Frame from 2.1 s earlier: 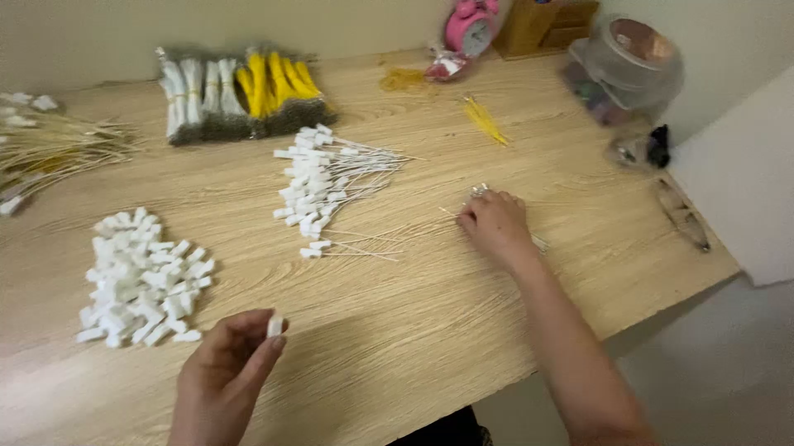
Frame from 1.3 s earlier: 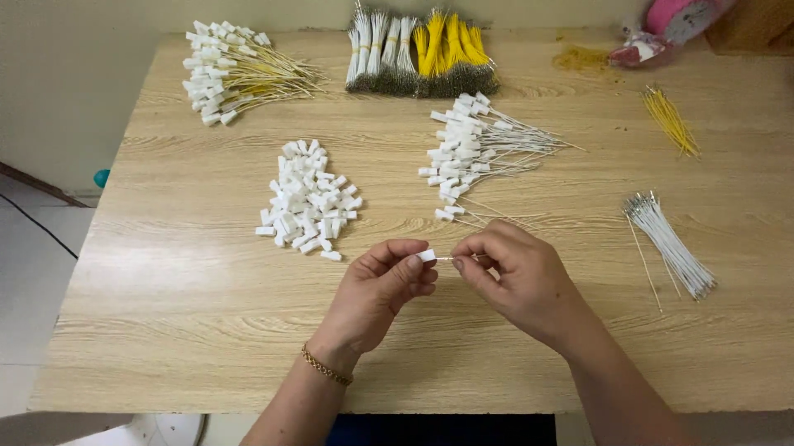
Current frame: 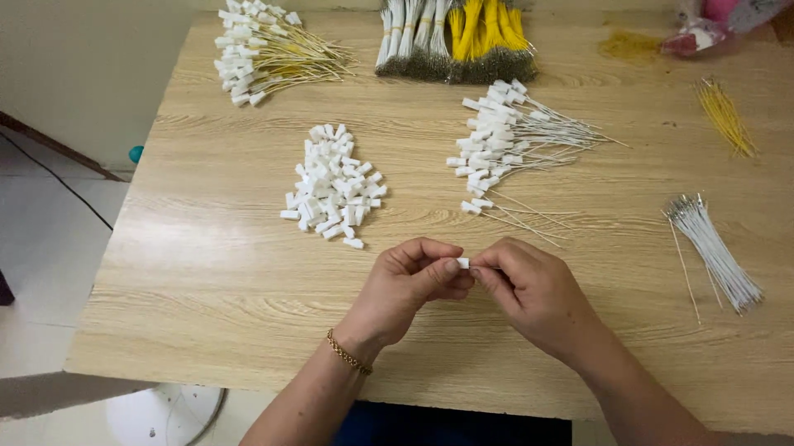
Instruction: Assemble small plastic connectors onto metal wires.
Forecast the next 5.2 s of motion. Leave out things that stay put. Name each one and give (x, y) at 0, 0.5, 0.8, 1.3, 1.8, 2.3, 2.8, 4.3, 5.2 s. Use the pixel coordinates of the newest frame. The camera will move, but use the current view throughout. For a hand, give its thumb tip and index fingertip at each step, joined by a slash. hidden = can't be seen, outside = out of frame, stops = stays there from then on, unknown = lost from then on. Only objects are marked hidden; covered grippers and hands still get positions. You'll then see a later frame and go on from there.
small white plastic connector: (463, 263) (466, 215) (468, 192) stops
thin white wire with metal tip: (474, 265) (495, 228) (505, 209) (520, 183) stops
small bunch of white wires: hidden hidden hidden (711, 217) (762, 214) outside (516, 232) (505, 239) (498, 241)
small white plastic connector: (354, 243) (385, 248) (404, 251) (438, 257) (440, 265) (448, 266) (467, 242) (452, 239) (457, 241)
left hand: (451, 263)/(454, 254) (361, 256)/(357, 242) (373, 257)/(363, 250) (438, 272)/(432, 247) (438, 283)/(437, 256) (446, 283)/(447, 260) (459, 244)/(466, 230) (440, 237)/(448, 228) (445, 238)/(450, 229)
right hand: (477, 272)/(477, 275) (481, 202)/(483, 192) (493, 188)/(493, 182) (707, 218)/(735, 225) (762, 211)/(765, 204) outside (518, 244)/(523, 248) (489, 253)/(486, 251) (491, 259)/(487, 252)

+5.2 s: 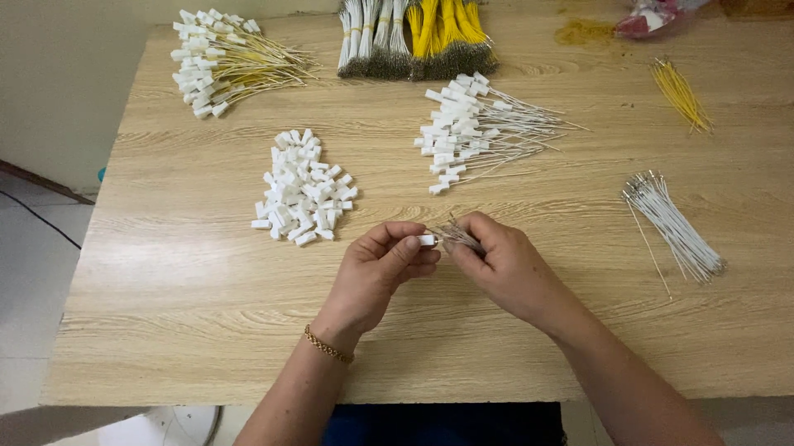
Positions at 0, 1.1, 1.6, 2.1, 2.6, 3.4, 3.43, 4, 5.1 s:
small bunch of white wires: (463, 237) (523, 180) (491, 210) (470, 223) (465, 231) (461, 228) (460, 228) (468, 228) (451, 211)
small white plastic connector: (427, 240) (427, 218) stops
left hand: (411, 238)/(417, 229) (344, 202)/(333, 180) (339, 200)/(332, 187) (401, 219)/(412, 204) (400, 219)/(409, 205) (413, 231)/(416, 211) (413, 231)/(415, 211) (407, 228)/(410, 211) (432, 229)/(428, 203)
right hand: (457, 255)/(453, 248) (518, 185)/(517, 189) (468, 224)/(463, 217) (451, 233)/(444, 232) (447, 244)/(446, 241) (452, 238)/(449, 239) (453, 238)/(449, 238) (461, 241)/(461, 236) (461, 218)/(463, 228)

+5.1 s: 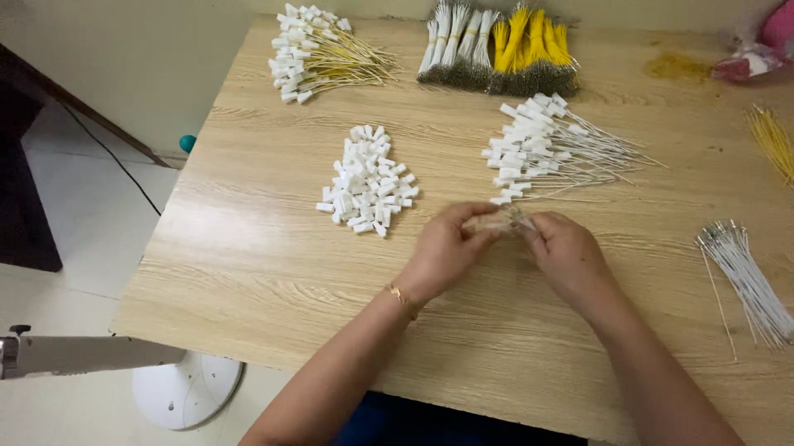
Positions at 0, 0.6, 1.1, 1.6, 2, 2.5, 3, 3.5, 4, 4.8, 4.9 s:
small bunch of white wires: (521, 223) (525, 234) (516, 250) (538, 253) (534, 255) (526, 251) (547, 217) (602, 190) (526, 253) (533, 248) (537, 249)
small white plastic connector: hidden hidden hidden (477, 248) (477, 249) (487, 247) (502, 231) (491, 227) stops
left hand: (498, 238)/(498, 211) (389, 236)/(372, 224) (436, 252)/(444, 236) (468, 251)/(476, 234) (466, 246)/(476, 237) (476, 241)/(485, 234) (494, 236)/(495, 225) (406, 226)/(374, 221) (390, 226)/(384, 221) (467, 236)/(483, 226) (465, 233)/(483, 231)
right hand: (530, 231)/(530, 242) (517, 227)/(516, 225) (496, 266)/(493, 254) (515, 262)/(512, 255) (510, 266)/(514, 260) (515, 265)/(514, 256) (545, 222)/(535, 229) (588, 199)/(590, 184) (518, 270)/(511, 257) (515, 263)/(510, 260) (517, 261)/(514, 260)

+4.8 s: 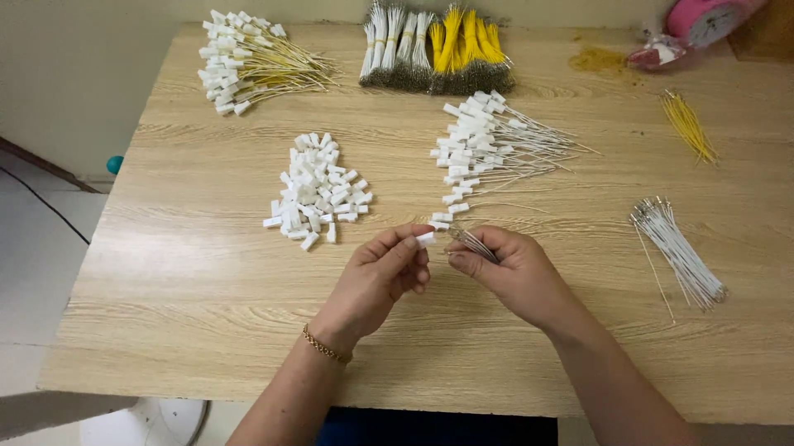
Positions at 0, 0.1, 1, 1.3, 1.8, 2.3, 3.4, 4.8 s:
small bunch of white wires: (474, 243) (477, 244) (470, 249) (467, 247) (483, 240) (507, 221) (469, 236) (473, 246)
small white plastic connector: (426, 239) (425, 240) (432, 254) (432, 255) (445, 242) stops
left hand: (411, 239)/(427, 227) (408, 236)/(426, 232) (413, 250)/(424, 242) (415, 249)/(425, 243) (433, 240)/(437, 233) (326, 242)/(324, 227) (366, 246)/(364, 235) (430, 259)/(433, 245)
right hand: (459, 260)/(454, 257) (460, 258)/(457, 257) (463, 265)/(454, 265) (463, 261)/(455, 262) (475, 248)/(469, 249) (503, 221)/(500, 228) (463, 239)/(452, 245) (460, 263)/(457, 261)

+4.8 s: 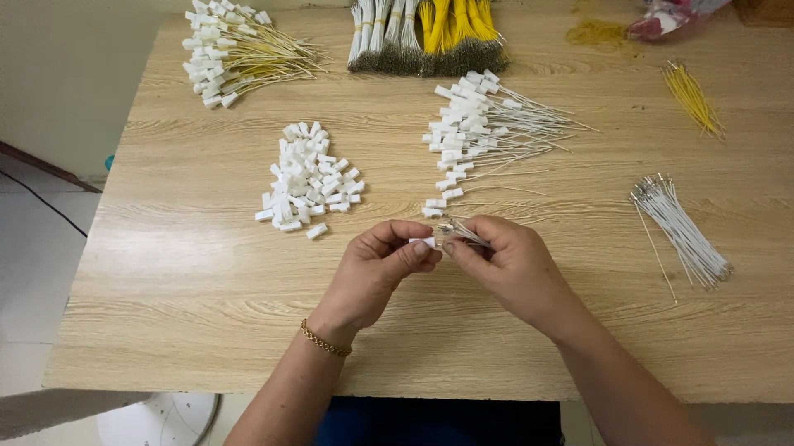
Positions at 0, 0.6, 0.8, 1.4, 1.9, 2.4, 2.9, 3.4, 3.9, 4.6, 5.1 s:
small bunch of white wires: (465, 232) (461, 233) (462, 232) (501, 213) (478, 232) (487, 226) (484, 231) (477, 228) (467, 235) (516, 194) (493, 217)
small white plastic connector: (423, 243) (443, 236) (447, 229) (441, 231) (441, 231) hidden hidden hidden hidden hidden hidden
small white plastic connector: hidden hidden hidden hidden hidden (425, 224) (439, 231) (436, 231) (438, 230) (439, 235) (439, 239)
left hand: (422, 246)/(426, 231) (431, 237)/(433, 227) (437, 231)/(437, 223) (337, 223)/(329, 215) (344, 239)/(339, 230) (414, 223)/(421, 208) (424, 227)/(428, 218) (422, 227)/(423, 219) (422, 227)/(425, 222) (442, 224)/(441, 218) (309, 222)/(285, 213)
right hand: (453, 249)/(450, 248) (453, 249)/(451, 246) (457, 245)/(453, 243) (495, 220)/(494, 220) (463, 251)/(459, 238) (471, 236)/(467, 239) (469, 237)/(465, 247) (468, 238)/(459, 243) (460, 245)/(460, 245) (512, 200)/(504, 187) (489, 221)/(486, 213)

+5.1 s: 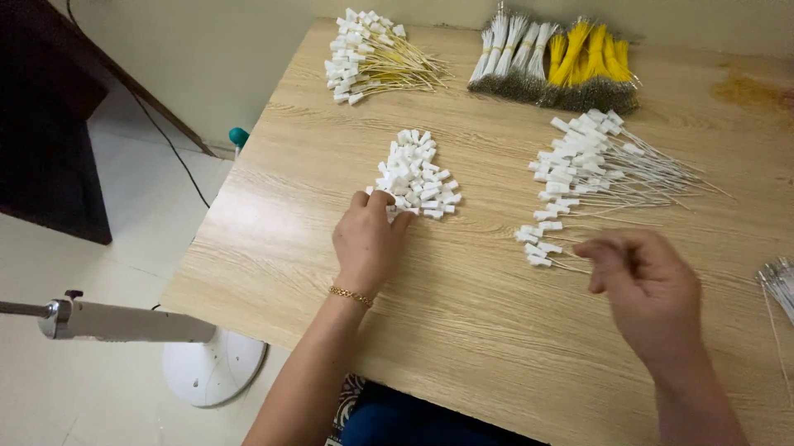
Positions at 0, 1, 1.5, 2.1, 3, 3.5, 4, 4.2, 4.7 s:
small bunch of white wires: (604, 251) (561, 265) (564, 262) (569, 263) (550, 258) (548, 256) (575, 228) (579, 237) (574, 261)
left hand: (407, 216)/(388, 203) (509, 243)/(515, 225) (505, 244)/(510, 226) (512, 250)/(516, 234) (509, 245)/(507, 231) (512, 248)/(510, 231) (389, 203)/(369, 194) (386, 206)/(380, 193) (521, 258)/(535, 241)
right hand: (598, 254)/(596, 246) (554, 275)/(546, 276) (558, 272)/(553, 273) (548, 268)/(545, 267) (539, 262)/(535, 267) (535, 262)/(533, 261) (572, 233)/(563, 225) (572, 243)/(564, 230) (554, 272)/(551, 260)

